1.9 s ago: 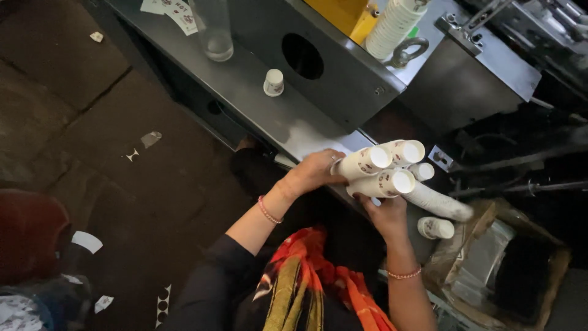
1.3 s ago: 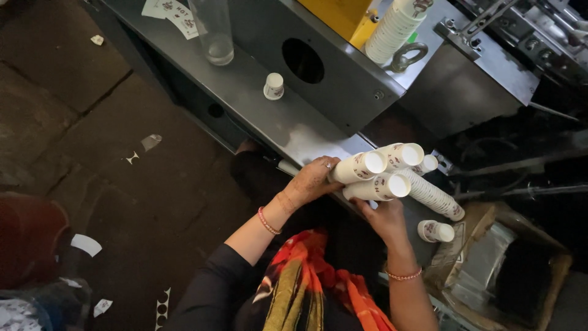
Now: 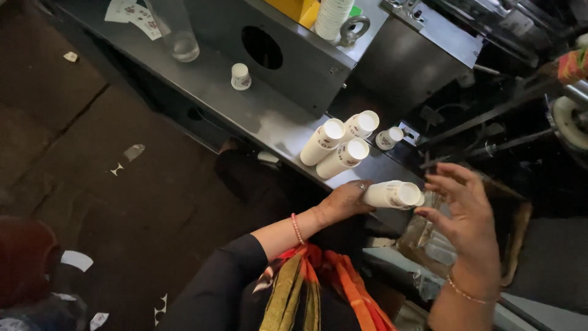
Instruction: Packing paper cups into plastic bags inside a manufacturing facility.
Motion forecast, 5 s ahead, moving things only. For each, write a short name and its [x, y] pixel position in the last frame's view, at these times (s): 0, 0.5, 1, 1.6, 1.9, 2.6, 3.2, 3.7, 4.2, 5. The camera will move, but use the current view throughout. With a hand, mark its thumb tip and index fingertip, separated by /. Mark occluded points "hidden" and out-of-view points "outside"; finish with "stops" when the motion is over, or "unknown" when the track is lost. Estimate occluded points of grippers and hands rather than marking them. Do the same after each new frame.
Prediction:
stack of white paper cups: [391, 194] [359, 178] stops
short stack of paper cups: hidden hidden hidden [410, 148] [384, 134] [392, 140] stops
clear plastic bag: hidden hidden hidden hidden hidden hidden [469, 229] [394, 264] [377, 259] [371, 252]
left hand: [375, 210]/[377, 189] [331, 196]/[331, 191] [338, 192]/[350, 181] [339, 199]/[349, 191] [320, 208]/[332, 199] [321, 226]/[332, 220] [358, 229]/[360, 223] [398, 249]/[400, 247] [373, 248]/[373, 248] [361, 208]/[356, 208]
right hand: [409, 213]/[416, 182] [357, 193]/[363, 172] [372, 196]/[379, 159] [410, 159]/[425, 137] [388, 139]/[397, 124] [458, 199]/[459, 191] [467, 229]/[463, 219] [407, 260]/[402, 255] [381, 249]/[377, 249] [379, 244]/[377, 239]

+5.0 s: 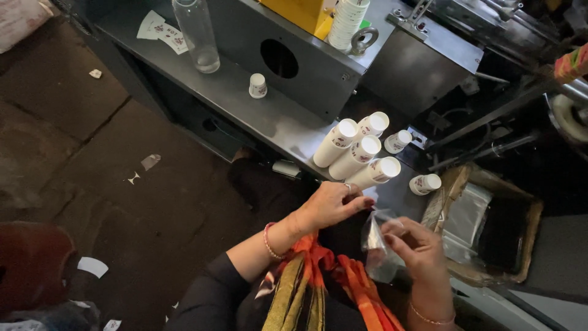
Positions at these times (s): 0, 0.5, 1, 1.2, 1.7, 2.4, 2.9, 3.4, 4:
stack of white paper cups: [374, 173] [374, 173] [374, 173] [374, 173] [374, 173] [374, 179] [356, 245] [351, 257] hidden
clear plastic bag: [379, 246] [378, 243] [378, 255] [383, 253] [380, 261] [394, 177] [356, 243] [351, 256] hidden
left hand: [370, 203]/[364, 204] [367, 199]/[364, 199] [376, 216]/[371, 217] [377, 219]/[384, 211] [377, 232]/[374, 231] [348, 184]/[352, 182] [377, 190]/[379, 185] [389, 253]/[391, 237] [364, 222]/[366, 218]
right hand: [387, 238]/[385, 233] [392, 248]/[392, 246] [413, 259]/[399, 258] [390, 224]/[378, 215] [379, 230]/[381, 232] [384, 178]/[383, 169] [380, 208]/[378, 205] [376, 265]/[381, 247] [428, 222]/[423, 211]

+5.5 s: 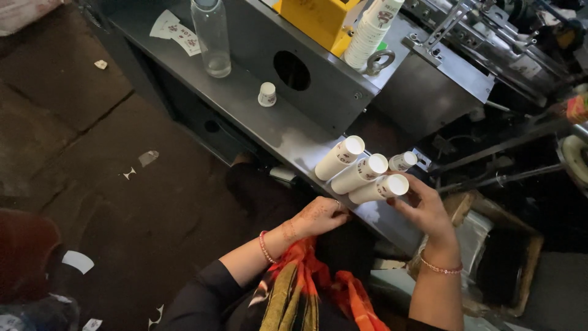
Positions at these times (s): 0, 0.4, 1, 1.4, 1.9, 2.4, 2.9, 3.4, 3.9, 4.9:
stack of white paper cups: [379, 188] [381, 187] [381, 187] [381, 187] [381, 187] [381, 187] [381, 187] [369, 211] [364, 263] hidden
clear plastic bag: hidden hidden [465, 224] [440, 256] [424, 275] [390, 262] [387, 230] [372, 209] [364, 261] hidden
left hand: [348, 219]/[349, 215] [347, 221]/[348, 218] [362, 230]/[360, 228] [430, 233]/[428, 232] [414, 245]/[416, 244] [380, 233]/[380, 242] [374, 231]/[376, 232] [341, 209]/[344, 205] [389, 228]/[396, 224] [401, 221]/[402, 219]
right hand: [392, 202]/[390, 175] [411, 207]/[418, 174] [465, 243]/[462, 232] [456, 264]/[448, 259] [441, 251]/[424, 247] [403, 239]/[400, 244] [395, 213]/[397, 214] [375, 201]/[377, 193] [404, 230]/[403, 227] outside

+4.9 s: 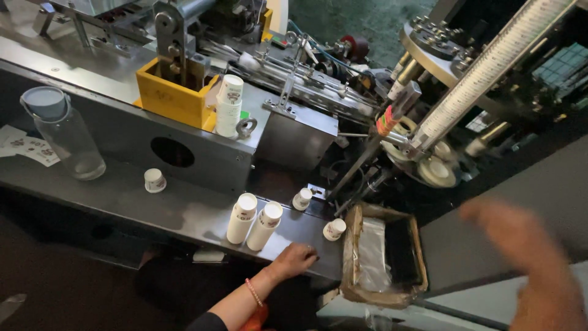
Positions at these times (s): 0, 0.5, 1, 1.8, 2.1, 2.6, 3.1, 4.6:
long stack of white paper cups: hidden hidden [484, 120] [308, 223] [301, 232] [304, 221] [298, 225] [284, 216]
left hand: [315, 257]/[316, 255] [313, 260]/[312, 259] [315, 233]/[314, 237] [273, 264]/[264, 244] [279, 260]/[272, 243] [266, 257]/[264, 249] [269, 250]/[274, 239] outside
right hand: [485, 213]/[473, 213] [548, 5]/[546, 3] [451, 150]/[467, 124] [323, 225]/[325, 203] [294, 246]/[292, 220] [290, 236]/[293, 211] [292, 239]/[292, 215] [293, 240]/[297, 219]

